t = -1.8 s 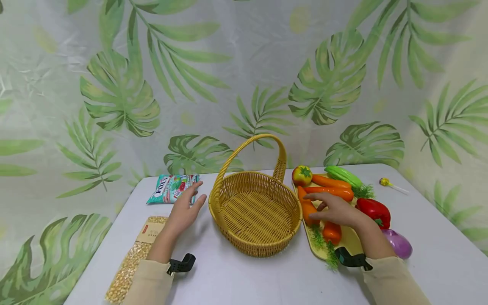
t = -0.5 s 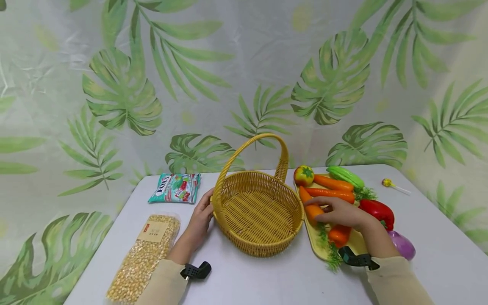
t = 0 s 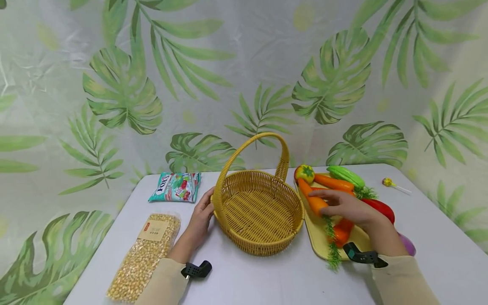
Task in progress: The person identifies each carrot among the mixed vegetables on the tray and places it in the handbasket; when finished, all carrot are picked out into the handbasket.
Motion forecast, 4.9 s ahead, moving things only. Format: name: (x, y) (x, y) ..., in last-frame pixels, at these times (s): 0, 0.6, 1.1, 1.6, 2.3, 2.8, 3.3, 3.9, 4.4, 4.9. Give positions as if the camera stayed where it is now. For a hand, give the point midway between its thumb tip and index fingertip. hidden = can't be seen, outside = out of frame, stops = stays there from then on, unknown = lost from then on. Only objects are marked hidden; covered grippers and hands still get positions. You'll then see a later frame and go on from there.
orange carrot with green top: (314, 198) (315, 195) (309, 195) (299, 199) (277, 202) (265, 207) (252, 214) (244, 221) (244, 224) (243, 225)
right hand: (315, 202) (318, 197) (314, 199) (308, 202) (288, 203) (276, 207) (263, 212) (254, 220) (254, 225) (256, 219)

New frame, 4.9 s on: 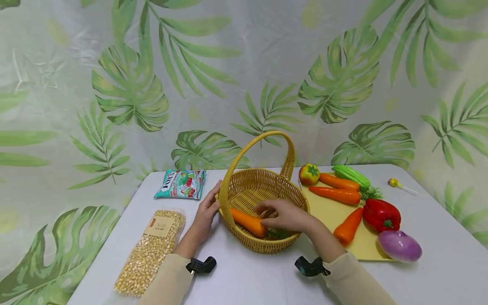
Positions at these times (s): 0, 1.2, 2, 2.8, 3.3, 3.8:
orange carrot with green top: (349, 227) (349, 227) (349, 227) (343, 230) (333, 226) (330, 221)
right hand: (260, 217) (296, 197) (336, 207) (338, 225) (327, 230) (328, 225)

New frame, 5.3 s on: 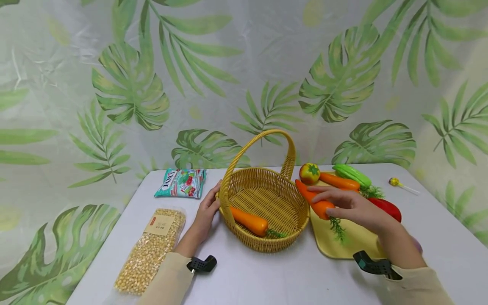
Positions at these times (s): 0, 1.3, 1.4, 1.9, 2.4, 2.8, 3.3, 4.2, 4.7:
orange carrot with green top: (316, 202) (279, 203) (276, 202) (264, 204) (254, 208) stops
right hand: (322, 205) (287, 208) (285, 207) (274, 205) (264, 206) (262, 208) (263, 210) (267, 195) (278, 186)

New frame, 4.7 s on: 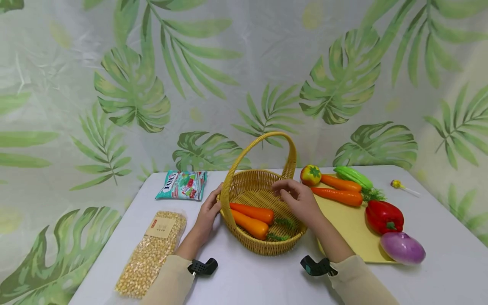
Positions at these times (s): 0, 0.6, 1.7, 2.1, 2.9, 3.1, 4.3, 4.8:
orange carrot with green top: (339, 196) (339, 196) (339, 196) (331, 194) (330, 194) (329, 194) (326, 183) (324, 176)
right hand: (279, 188) (299, 178) (331, 176) (336, 181) (332, 190) (333, 191) (332, 186) (329, 178)

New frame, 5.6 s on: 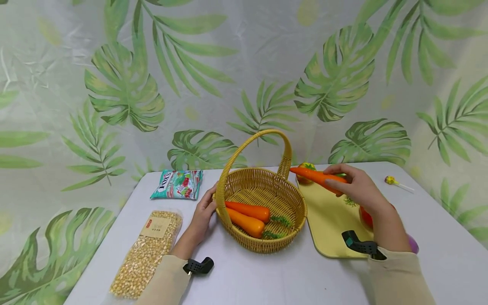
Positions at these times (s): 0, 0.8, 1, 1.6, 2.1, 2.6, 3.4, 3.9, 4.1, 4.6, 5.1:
orange carrot with green top: (319, 177) (294, 183) (289, 184) (275, 186) (268, 191) (263, 196) (252, 200) stops
right hand: (327, 177) (304, 185) (300, 186) (288, 185) (279, 188) (274, 192) (267, 198) (265, 203) (265, 203) (267, 195) (274, 182)

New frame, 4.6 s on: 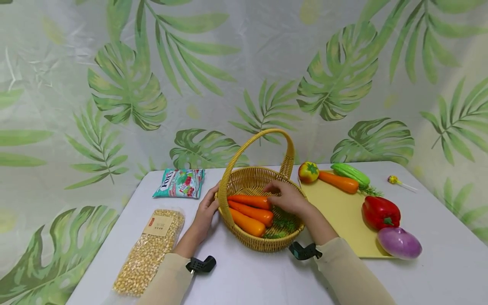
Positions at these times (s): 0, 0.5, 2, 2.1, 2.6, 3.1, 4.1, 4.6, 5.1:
orange carrot with green top: (339, 181) (339, 181) (339, 181) (333, 178) (336, 179) (334, 180) (331, 187) (327, 180) (325, 173)
red and yellow tomato: (309, 173) (309, 173) (309, 173) (309, 173) (309, 173) (309, 176) (311, 183) (316, 198) (327, 208)
right hand: (269, 194) (276, 182) (336, 169) (338, 171) (341, 177) (338, 182) (331, 186) (332, 181) (333, 172)

